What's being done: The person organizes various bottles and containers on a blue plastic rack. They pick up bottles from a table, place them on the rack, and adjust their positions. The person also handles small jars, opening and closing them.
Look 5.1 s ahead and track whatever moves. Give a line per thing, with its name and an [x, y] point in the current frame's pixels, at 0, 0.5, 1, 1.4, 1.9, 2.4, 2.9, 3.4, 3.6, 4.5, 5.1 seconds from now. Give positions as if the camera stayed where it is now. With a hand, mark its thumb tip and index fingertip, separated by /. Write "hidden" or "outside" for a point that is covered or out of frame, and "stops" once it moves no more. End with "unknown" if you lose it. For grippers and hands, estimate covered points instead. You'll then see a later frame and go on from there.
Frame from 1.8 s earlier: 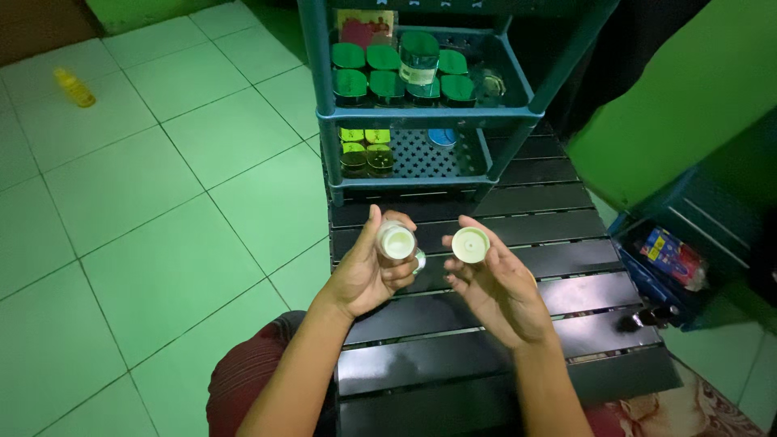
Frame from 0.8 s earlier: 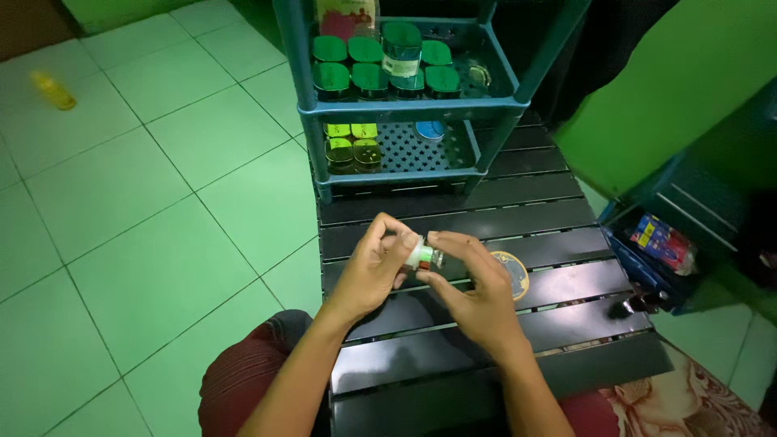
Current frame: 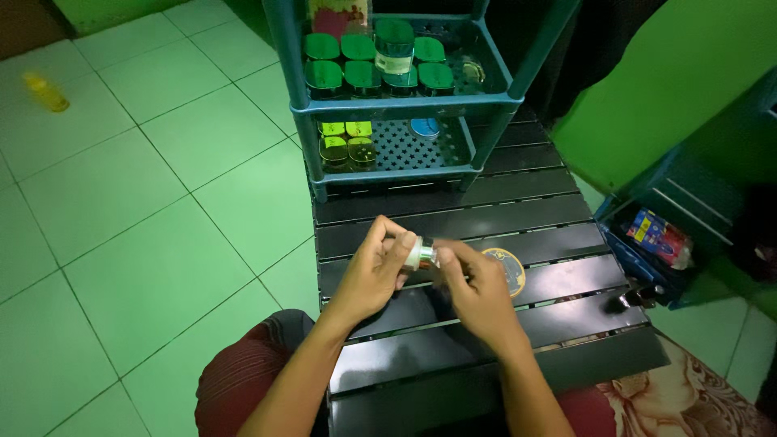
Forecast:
small frosted cream jar: [410, 251] [408, 253] [407, 247] [406, 204] [396, 178] [388, 156] [380, 136] stops
shiny metallic jar lid with knob: [427, 254] [424, 256] [424, 254] [426, 198] [402, 136] [392, 133] [380, 128] stops
small round glass cream jar: [398, 260] [398, 260] [398, 260] [398, 260] [398, 260] [398, 260] [398, 260] [397, 252] [417, 264] [356, 249] [297, 236]
round silver jar lid: [398, 254] [398, 254] [398, 254] [398, 254] [398, 254] [398, 254] [398, 254] [409, 250] [423, 257] [364, 246] [306, 241]
left hand: [409, 238]/[408, 245] [407, 239]/[408, 246] [406, 237]/[409, 242] [376, 215]/[380, 214] [371, 221]/[377, 218] [365, 221]/[372, 219] [406, 280]/[391, 235] [408, 276]/[400, 227] [429, 286]/[420, 238] [344, 239]/[354, 235] [269, 212]/[296, 235]
right hand: [433, 249]/[429, 248] [432, 256]/[428, 252] [415, 260]/[424, 237] [406, 215]/[424, 193] [404, 156]/[421, 154] [380, 140]/[401, 138] [423, 223]/[428, 188] [403, 266]/[418, 234] [439, 244]/[423, 261] [361, 240]/[367, 235] [268, 231]/[294, 224]

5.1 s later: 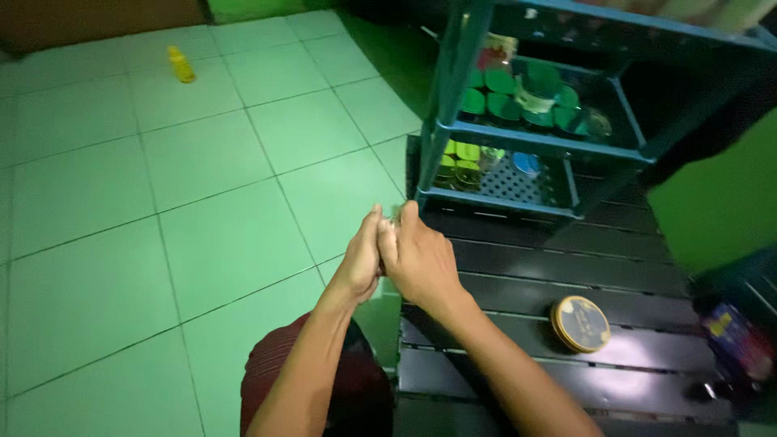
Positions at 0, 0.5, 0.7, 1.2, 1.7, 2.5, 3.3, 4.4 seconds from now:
small round glass cream jar: [388, 235] [353, 229] [345, 224] [350, 223] [370, 234] [465, 254] [486, 273] [496, 285]
round silver jar lid: [405, 241] [360, 225] [351, 218] [345, 218] [369, 230] [547, 282] [541, 305] [535, 304]
left hand: [377, 207]/[394, 234] [346, 201]/[371, 223] [333, 203]/[363, 212] [338, 202]/[360, 214] [362, 209]/[391, 217] [461, 225]/[484, 243] [479, 239]/[509, 266] [490, 247]/[515, 276]
right hand: [382, 224]/[402, 224] [337, 233]/[357, 198] [324, 239]/[350, 180] [329, 233]/[337, 198] [359, 248]/[358, 210] [575, 285]/[545, 257] [571, 297]/[537, 277] [561, 295]/[528, 276]

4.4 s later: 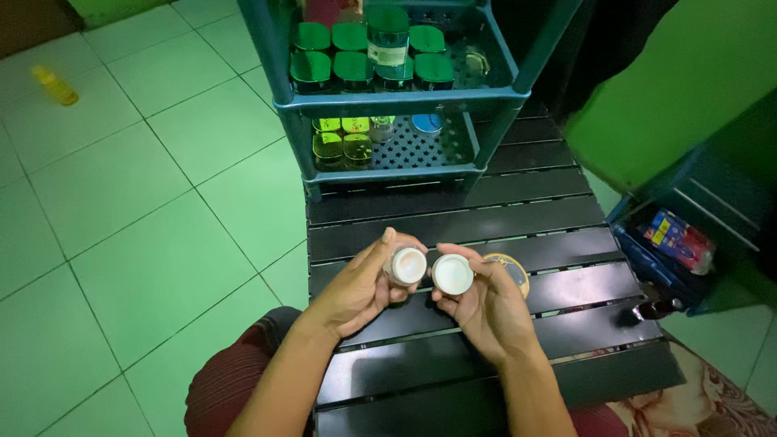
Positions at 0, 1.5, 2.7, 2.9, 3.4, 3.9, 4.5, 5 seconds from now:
small round glass cream jar: [407, 266] [407, 256] [414, 273] [418, 274] [424, 267] [427, 281] [428, 272] [410, 196]
round silver jar lid: [453, 274] [452, 260] [428, 276] [433, 277] [439, 268] [438, 286] [431, 267] [424, 193]
left hand: [386, 229]/[421, 252] [388, 235]/[409, 242] [413, 256]/[411, 260] [425, 272]/[417, 258] [428, 272]/[424, 248] [426, 277]/[432, 263] [415, 250]/[440, 251] [384, 209]/[387, 195]
right hand: [474, 260]/[439, 247] [453, 272]/[456, 237] [418, 303]/[429, 252] [426, 300]/[435, 254] [432, 298]/[439, 251] [416, 301]/[435, 271] [414, 288]/[440, 247] [413, 212]/[433, 171]

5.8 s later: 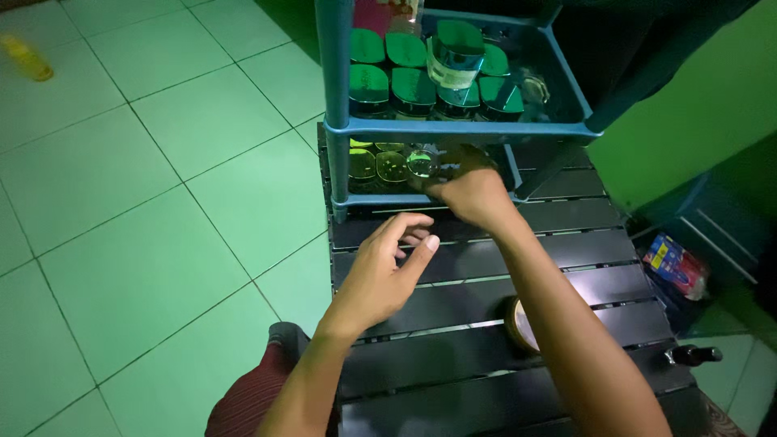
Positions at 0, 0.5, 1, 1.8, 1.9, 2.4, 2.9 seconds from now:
small dark bottle with black cap: [692, 356] [692, 356] [692, 356] [688, 340] [687, 340] [684, 331] [565, 287]
left hand: [435, 243]/[429, 221] [441, 251]/[436, 232] [500, 321]/[496, 295] [685, 372]/[676, 328] [678, 369]/[667, 325] [666, 361]/[663, 324] [543, 312]/[553, 267]
right hand: [416, 185]/[432, 162] [468, 222]/[486, 192] [713, 322]/[719, 315] [660, 348]/[679, 329] [658, 345]/[682, 326] [657, 328]/[671, 320] [537, 288]/[542, 266]

